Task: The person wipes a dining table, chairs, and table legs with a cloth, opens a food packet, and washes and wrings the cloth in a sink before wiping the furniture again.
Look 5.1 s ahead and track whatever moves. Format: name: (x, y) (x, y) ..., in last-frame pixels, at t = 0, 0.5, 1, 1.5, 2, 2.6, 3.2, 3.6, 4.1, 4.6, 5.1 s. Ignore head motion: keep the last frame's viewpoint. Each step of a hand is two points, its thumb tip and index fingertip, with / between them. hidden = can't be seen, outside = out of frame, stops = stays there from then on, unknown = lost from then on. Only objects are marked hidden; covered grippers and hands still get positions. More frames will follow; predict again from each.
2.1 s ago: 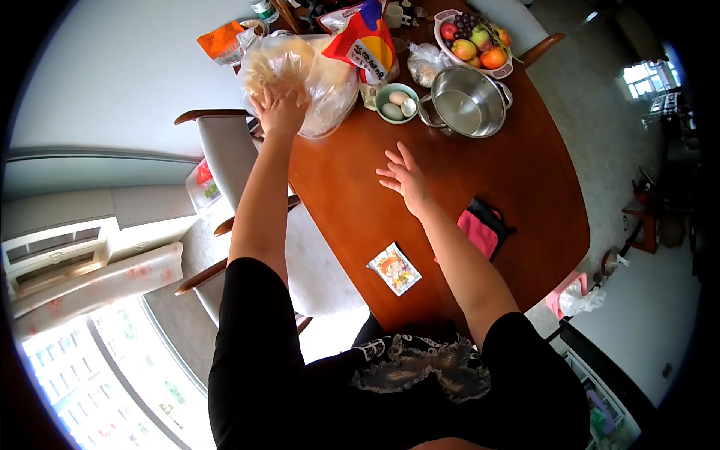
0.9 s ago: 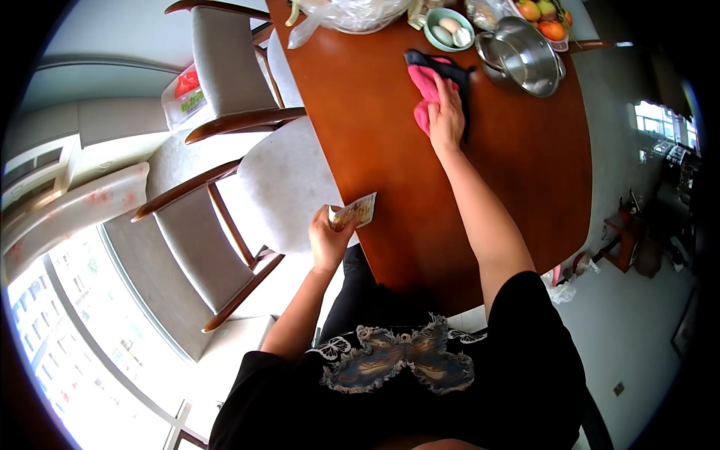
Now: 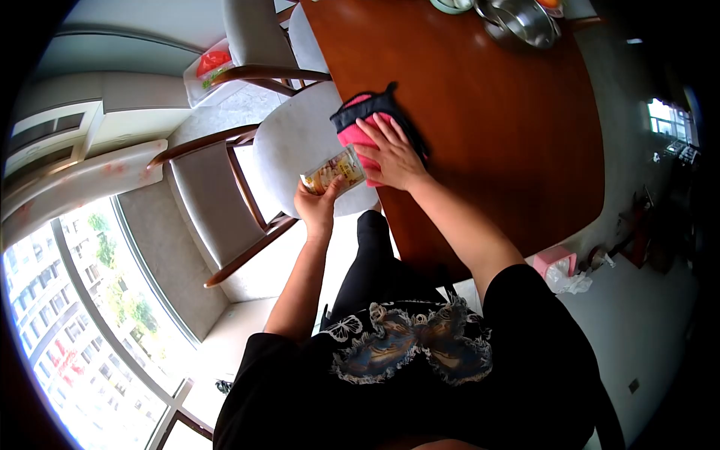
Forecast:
pink and black cloth: (374, 127) (450, 257) (557, 219) (431, 218) (539, 209) (401, 84) (571, 137) (508, 142) (343, 58) (380, 36) (555, 116)
small food packet: (334, 173) (406, 268) (401, 265) (389, 226) (395, 201) (387, 180) (428, 189) (428, 183) (428, 184) (428, 183) (448, 185)
left hand: (339, 176)/(325, 174) (402, 263)/(389, 257) (397, 263)/(383, 256) (383, 228)/(369, 219) (393, 202)/(380, 197) (384, 185)/(368, 178) (423, 193)/(403, 176) (423, 187)/(401, 161) (425, 188)/(403, 162) (425, 188)/(404, 162) (449, 177)/(435, 144)
right hand: (366, 171)/(354, 146) (429, 279)/(429, 263) (538, 214)/(555, 203) (403, 244)/(406, 222) (524, 206)/(542, 197) (376, 111)/(374, 88) (558, 141)/(569, 129) (494, 163)/(492, 142) (326, 88)/(314, 76) (357, 52)/(361, 25) (539, 124)/(552, 107)

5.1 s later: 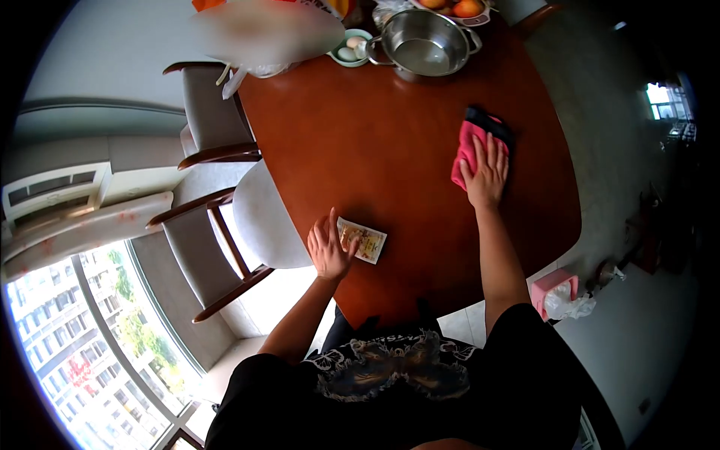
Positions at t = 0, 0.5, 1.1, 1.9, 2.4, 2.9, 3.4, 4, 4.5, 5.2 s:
pink and black cloth: (480, 146) (502, 154) (503, 154) (382, 93) (434, 72) (545, 137) (511, 204) (490, 160) (491, 55) (562, 241)
steel pot with two handles: (424, 44) (421, 45) (408, 97) (318, 192) (354, 165) (402, 89) (419, 63) (417, 53) stops
left hand: (357, 235)/(331, 209) (360, 53)/(369, 55) (376, 136)/(379, 131) (309, 253)/(304, 235) (333, 221)/(327, 204) (369, 128)/(372, 119) (385, 92)/(388, 82) (394, 166)/(385, 142) (400, 167)/(389, 141) (398, 170)/(388, 147)
right hand: (464, 159)/(477, 136) (483, 160)/(499, 142) (483, 162)/(496, 142) (365, 99)/(365, 78) (418, 67)/(433, 49) (538, 127)/(553, 116) (495, 204)/(509, 183) (471, 163)/(486, 139) (473, 47)/(489, 35) (567, 239)/(578, 244)

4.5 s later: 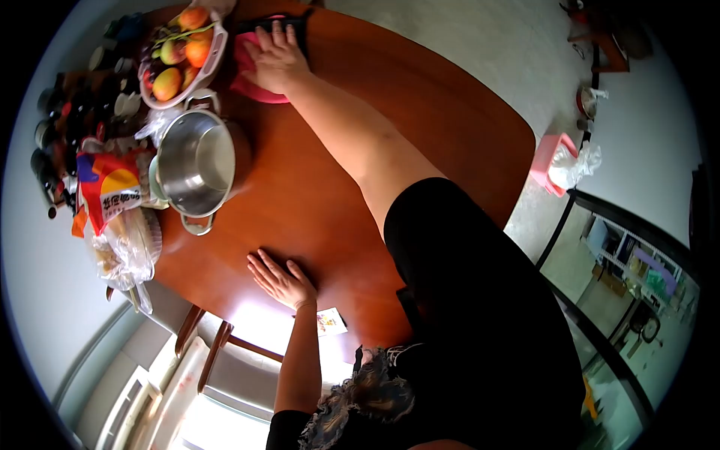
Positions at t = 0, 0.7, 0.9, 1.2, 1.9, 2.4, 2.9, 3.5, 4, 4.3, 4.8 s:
pink and black cloth: (268, 58) (516, 163) (486, 242) (436, 317) (448, 239) (557, 174) (408, 274) (446, 291) (299, 260) (206, 247) (222, 324)
small food packet: (330, 323) (330, 323) (330, 323) (330, 323) (330, 323) (330, 323) (330, 323) (321, 323) (311, 328) (311, 328) (308, 333)
left hand: (286, 260)/(258, 252) (289, 261)/(263, 255) (287, 260)/(263, 255) (286, 261)/(261, 255) (287, 262)/(263, 255) (289, 263)/(262, 257) (311, 303)/(288, 288) (323, 343)/(313, 333) (309, 344)/(298, 335) (308, 344)/(296, 335) (306, 348)/(292, 341)
right hand: (244, 74)/(246, 42) (519, 159)/(536, 150) (493, 236)/(512, 223) (442, 314)/(459, 298) (438, 250)/(443, 227) (569, 170)/(565, 164) (383, 288)/(384, 266) (438, 295)/(433, 287) (300, 270)/(279, 262) (196, 249)/(185, 233) (230, 330)/(219, 334)

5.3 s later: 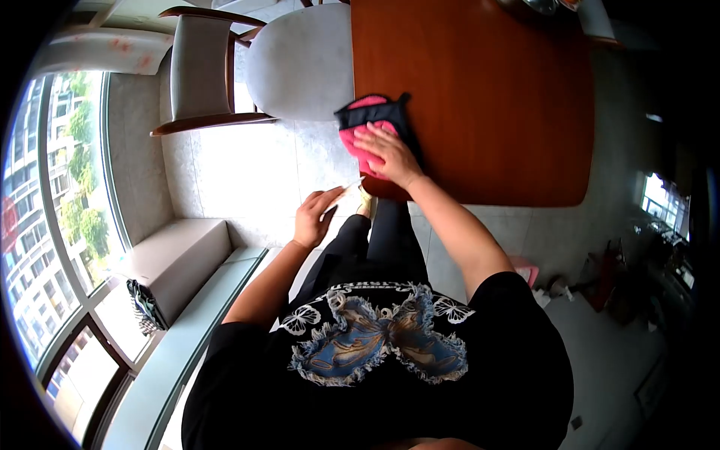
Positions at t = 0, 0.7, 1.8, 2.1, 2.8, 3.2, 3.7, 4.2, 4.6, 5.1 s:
pink and black cloth: (372, 129) (469, 232) (264, 103) (338, 87) (458, 40) (367, 47) (400, 188) (411, 335) (432, 359) (457, 370)
small food packet: (343, 198) (319, 189) (277, 183) (178, 114) (258, 107) (273, 99) (270, 92) (379, 141) (543, 186) (588, 168)
left hand: (335, 207)/(341, 190) (311, 205)/(325, 198) (243, 189)/(265, 171) (169, 126)/(178, 129) (249, 104)/(251, 110) (263, 96)/(261, 105) (259, 95)/(269, 97) (376, 158)/(377, 149) (551, 204)/(547, 192) (598, 185)/(595, 174)
right hand: (369, 160)/(355, 142) (493, 238)/(491, 217) (278, 100)/(265, 111) (330, 74)/(346, 62) (453, 26)/(450, 23) (362, 47)/(368, 42) (406, 187)/(413, 171) (415, 336)/(429, 333) (426, 361)/(439, 360) (457, 372)/(462, 373)

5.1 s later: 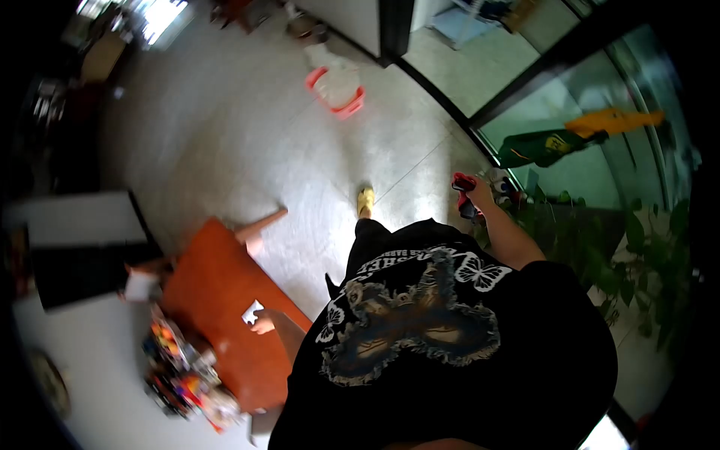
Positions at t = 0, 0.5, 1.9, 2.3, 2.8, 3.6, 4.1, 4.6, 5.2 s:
pink and black cloth: (465, 195) (487, 139) (561, 43) (590, 51) (617, 97) (671, 128) (686, 163) hidden hidden
left hand: (251, 313)/(251, 316) (306, 32)/(307, 24) outside outside (615, 37)/(615, 39) (656, 95)/(655, 96) unknown
right hand: (466, 194)/(466, 176) (487, 138)/(495, 131) (566, 42)/(564, 48) (594, 51)/(592, 52) (621, 98)/(618, 100) (674, 131)/(672, 131) (690, 174)/(688, 169) unknown

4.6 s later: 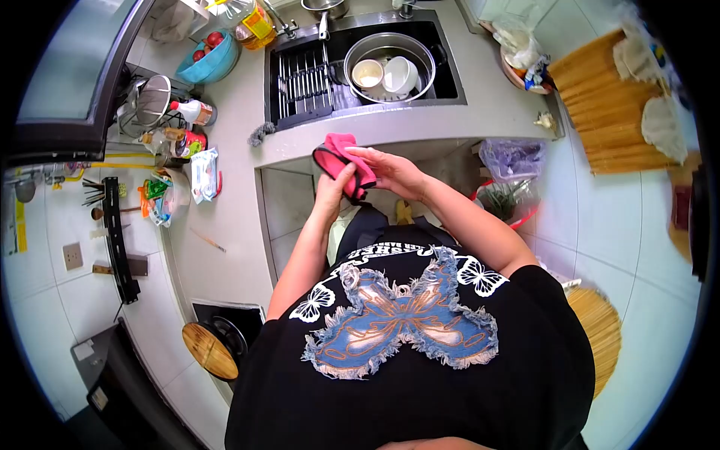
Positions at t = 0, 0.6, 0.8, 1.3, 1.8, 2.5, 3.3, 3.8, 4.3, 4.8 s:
pink and black cloth: (344, 164) (367, 53) (381, 49) (406, 40) (415, 37) (427, 52) (428, 80) (436, 70) (432, 75) (435, 67)
left hand: (352, 164)/(351, 157) (348, 47)/(361, 43) (369, 39)/(383, 42) (377, 28)/(398, 30) (390, 24)/(408, 26) (420, 40)/(422, 44) (429, 45)/(422, 52) (429, 61)/(417, 53) (406, 56)/(414, 57) (437, 44)/(438, 42)
right hand: (372, 149)/(349, 152) (412, 61)/(410, 58) (415, 66)/(419, 47) (436, 38)/(432, 33) (437, 1)/(433, 3) (443, 35)/(426, 40) (427, 57)/(419, 61) (443, 54)/(432, 54) (446, 59)/(440, 54) (452, 64)/(449, 60)

